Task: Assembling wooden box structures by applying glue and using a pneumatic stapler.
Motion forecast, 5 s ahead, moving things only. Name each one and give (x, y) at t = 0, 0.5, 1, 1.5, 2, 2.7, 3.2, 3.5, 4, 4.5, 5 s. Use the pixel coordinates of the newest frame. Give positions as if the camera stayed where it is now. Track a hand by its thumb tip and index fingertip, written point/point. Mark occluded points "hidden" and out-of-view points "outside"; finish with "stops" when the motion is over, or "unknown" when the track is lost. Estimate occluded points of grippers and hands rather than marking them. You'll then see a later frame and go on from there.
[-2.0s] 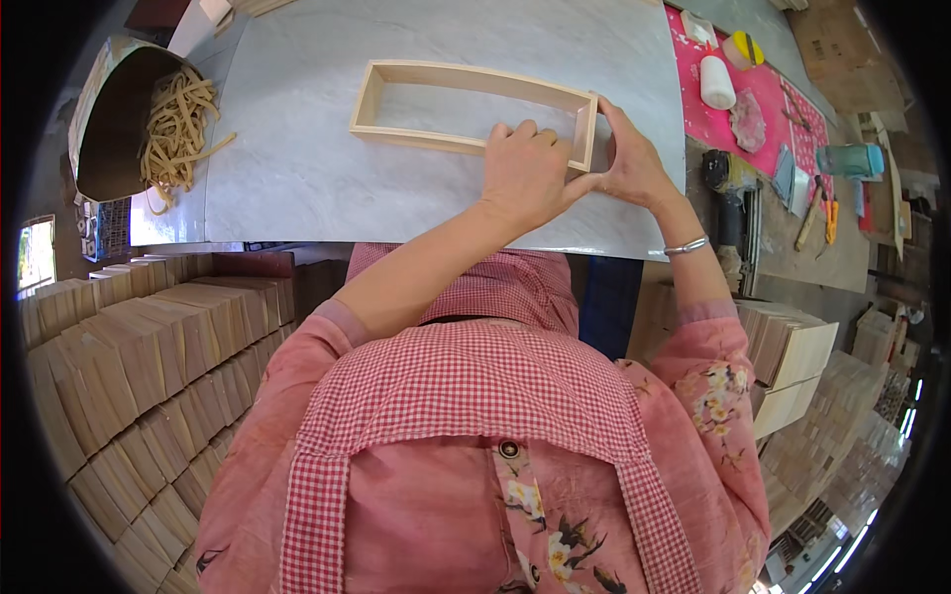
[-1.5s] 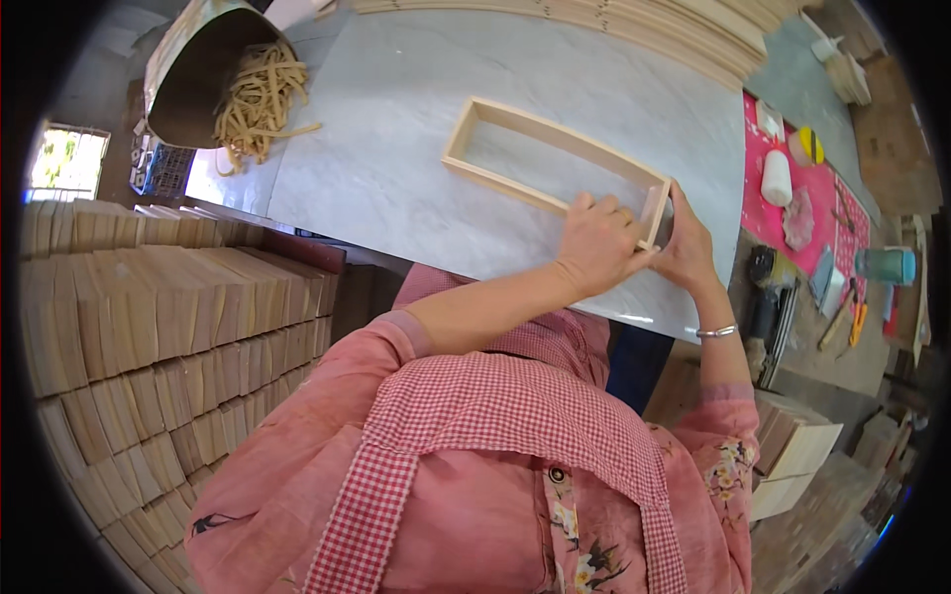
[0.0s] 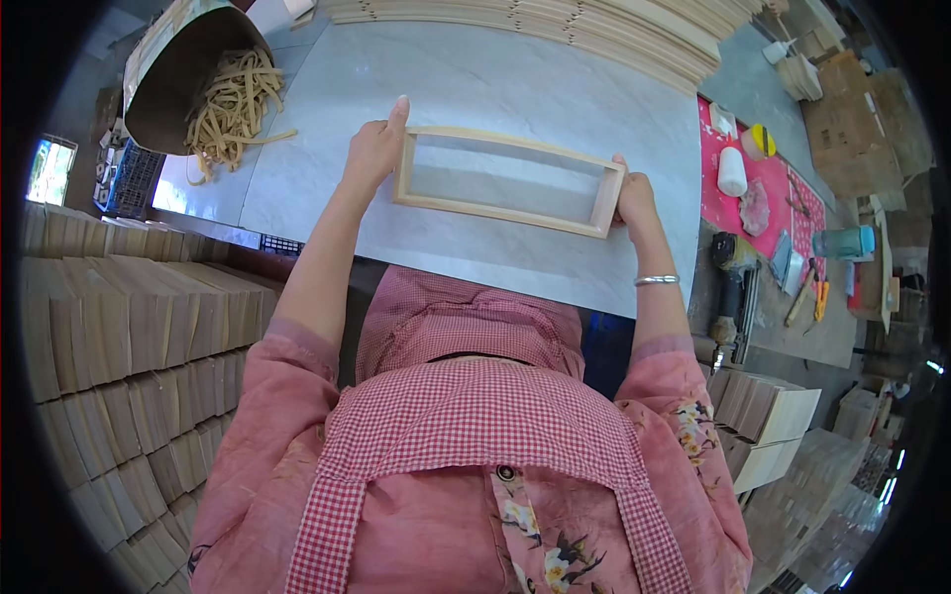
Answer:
rectangular wooden box frame: (508, 181) (508, 178) (502, 180) (503, 174) (482, 196) (482, 160) (528, 177) (529, 173) (510, 161) (512, 166) (516, 172)
white glue bottle with red nozzle: (731, 171) (731, 171) (731, 171) (731, 171) (731, 166) (743, 144) (728, 152) (696, 166) (520, 182) (511, 159) (503, 137)
left hand: (407, 111)/(403, 147) (506, 204)/(498, 171) (569, 270)/(605, 217) (473, 215)/(481, 176) (452, 160)/(438, 154) (493, 209)/(506, 184) (514, 219)/(533, 205) (494, 242)/(509, 231) (533, 251)/(533, 216) (536, 257)/(533, 225) (536, 257)/(527, 233)
right hand: (616, 158)/(607, 191) (614, 222)/(613, 223) (588, 231)/(594, 225) (581, 220)/(587, 219) (715, 162)/(736, 163) (726, 144)/(751, 155) (718, 158)/(749, 166) (681, 182)/(716, 171) (527, 192)/(555, 147) unknown

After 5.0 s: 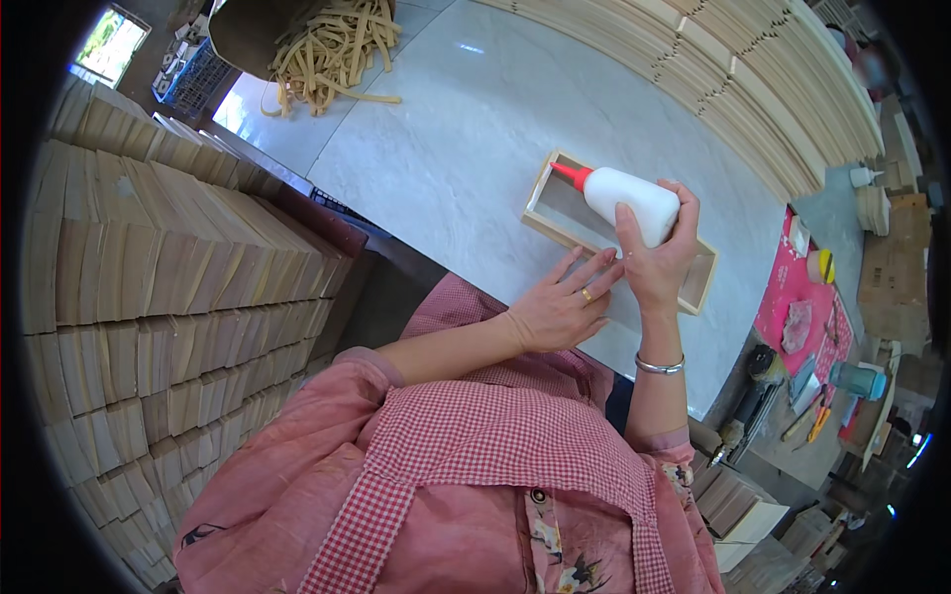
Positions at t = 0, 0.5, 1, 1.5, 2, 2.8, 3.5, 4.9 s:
white glue bottle with red nozzle: (626, 200) (638, 196) (694, 243) (736, 285) (749, 307) (693, 314) (636, 263) (752, 336)

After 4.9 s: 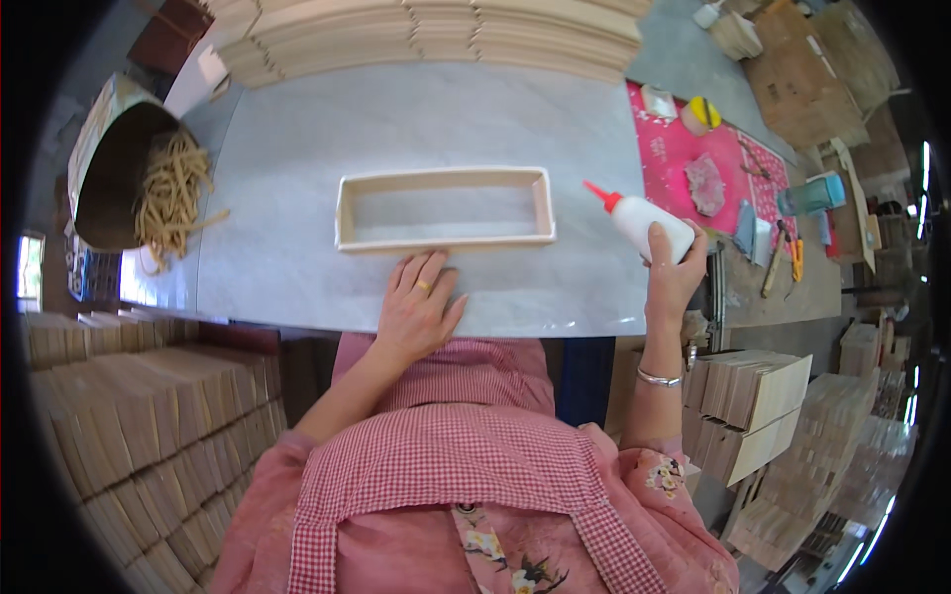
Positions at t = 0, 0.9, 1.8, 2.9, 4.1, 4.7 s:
rectangular wooden box frame: (444, 209) (429, 213) (443, 208) (439, 243) (429, 247) (447, 244)
white glue bottle with red nozzle: (648, 227) (676, 156) stops
thin wooden panel: hidden hidden (806, 345) (439, 201) (430, 209) (447, 202)
left hand: (463, 297)/(453, 275) (442, 297)/(439, 275) (452, 295)/(450, 270) (315, 252)/(310, 234) (345, 251)/(338, 243) (343, 250)/(336, 243)
right hand: (657, 225)/(678, 222) (786, 298)/(803, 310) (794, 337)/(806, 347) (546, 247)/(525, 170) (535, 234)/(509, 174) (573, 245)/(578, 219)

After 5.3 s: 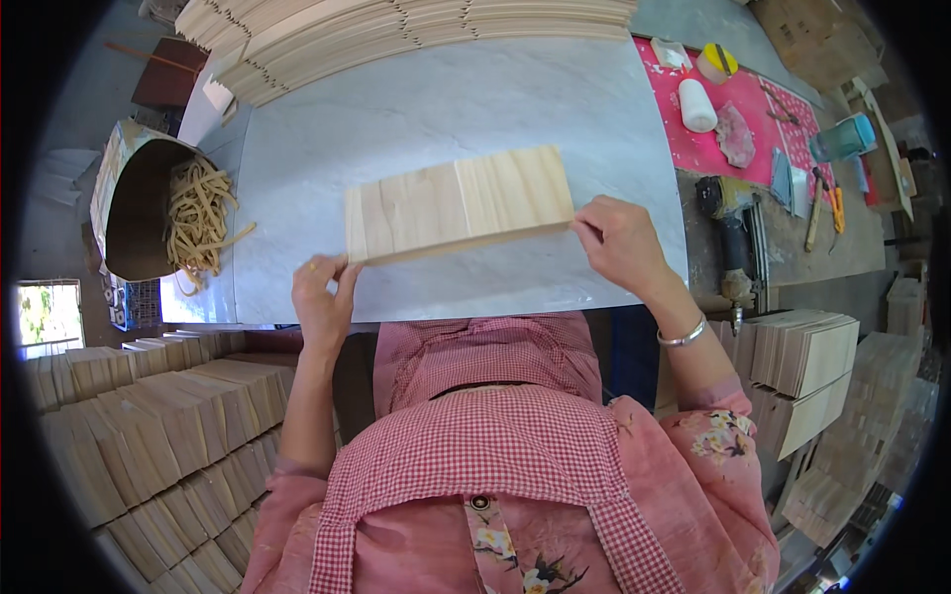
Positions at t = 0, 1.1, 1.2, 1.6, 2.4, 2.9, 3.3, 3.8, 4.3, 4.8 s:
thin wooden panel: (461, 200) (451, 218) (451, 220) (457, 214) (456, 213) (453, 217) (456, 217) (456, 219) (454, 214) (462, 212)
yellow pneumatic stapler: (733, 230) (733, 230) (733, 230) (733, 230) (733, 230) (733, 230) (733, 230) (733, 230) (733, 217) (712, 227)
left hand: (356, 267)/(350, 262) (534, 241)/(516, 205) (534, 241)/(517, 203) (353, 236)/(334, 223) (351, 252)/(342, 245) (520, 237)/(502, 201) (531, 234)/(507, 210) (533, 232)/(504, 210) (554, 220)/(534, 177) (558, 216)/(543, 180)
right hand: (583, 225)/(586, 224) (556, 176)/(557, 177) (556, 177)/(557, 177) (561, 171)/(560, 170) (560, 171)/(558, 168) (585, 234)/(581, 226) (579, 235)/(580, 234) (582, 235)/(581, 235) (729, 239)/(751, 222) (710, 237)/(722, 239)

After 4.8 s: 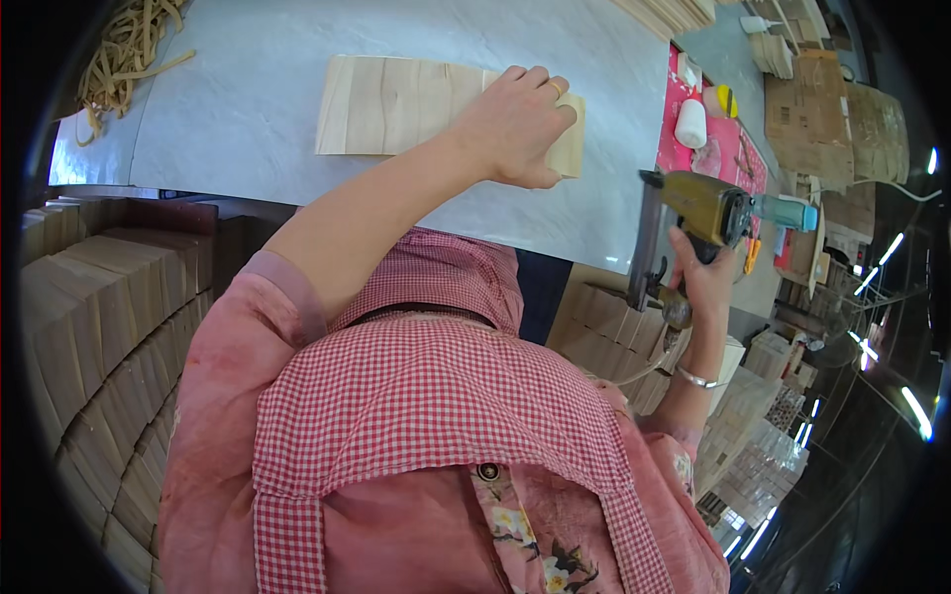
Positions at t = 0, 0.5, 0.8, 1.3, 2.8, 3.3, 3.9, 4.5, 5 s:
yellow pneumatic stapler: (687, 230) (652, 235) (648, 235) (657, 201) (656, 143) (656, 148) (681, 264) (685, 259) (689, 253)
left hand: (552, 158)/(552, 119) (555, 159)/(554, 121) (554, 159)/(554, 121) (553, 166)/(551, 125) (553, 166)/(553, 120) (549, 171)/(550, 122) (541, 170)/(540, 119) (515, 153)/(509, 115) (520, 153)/(513, 117)
right hand: (675, 236)/(680, 241) (635, 246)/(642, 254) (630, 247)/(635, 255) (636, 211)/(639, 220) (642, 150)/(649, 169) (640, 153)/(645, 177) (682, 252)/(679, 264) (679, 245)/(673, 264) (683, 241)/(673, 258)

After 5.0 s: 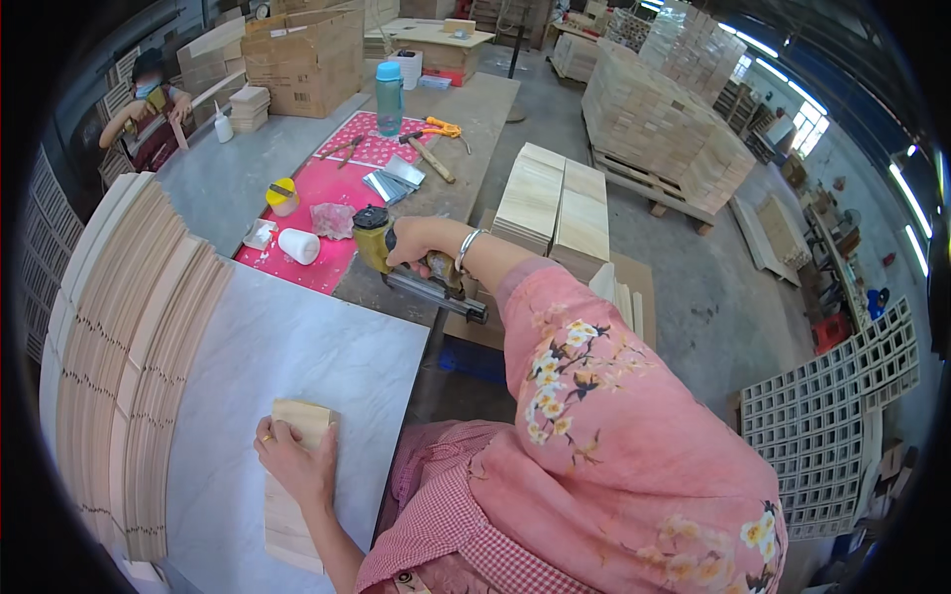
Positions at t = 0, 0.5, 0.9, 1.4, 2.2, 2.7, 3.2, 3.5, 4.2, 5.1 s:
thin wooden panel: (299, 484) (299, 484) (299, 483) (299, 485) (296, 482) (295, 476) (291, 478) (294, 477) (295, 463) (296, 468)
yellow pneumatic stapler: (406, 260) (406, 258) (402, 258) (404, 260) (404, 258) (405, 255) (403, 260) (403, 259) (417, 270) (324, 388)
left hand: (327, 433)/(298, 442) (326, 431)/(298, 440) (327, 431)/(298, 441) (326, 431)/(298, 441) (326, 431)/(297, 438) (334, 547)/(264, 523) (324, 569)/(260, 542) (324, 566)/(261, 539) (337, 535)/(278, 528) (342, 516)/(294, 508)
right hand: (398, 264)/(416, 272) (399, 263)/(418, 271) (396, 261)/(415, 270) (396, 261)/(416, 269) (398, 260)/(415, 268) (398, 261)/(416, 268) (397, 263)/(414, 270) (397, 263)/(413, 269) (414, 283)/(426, 278) (333, 405)/(339, 384)

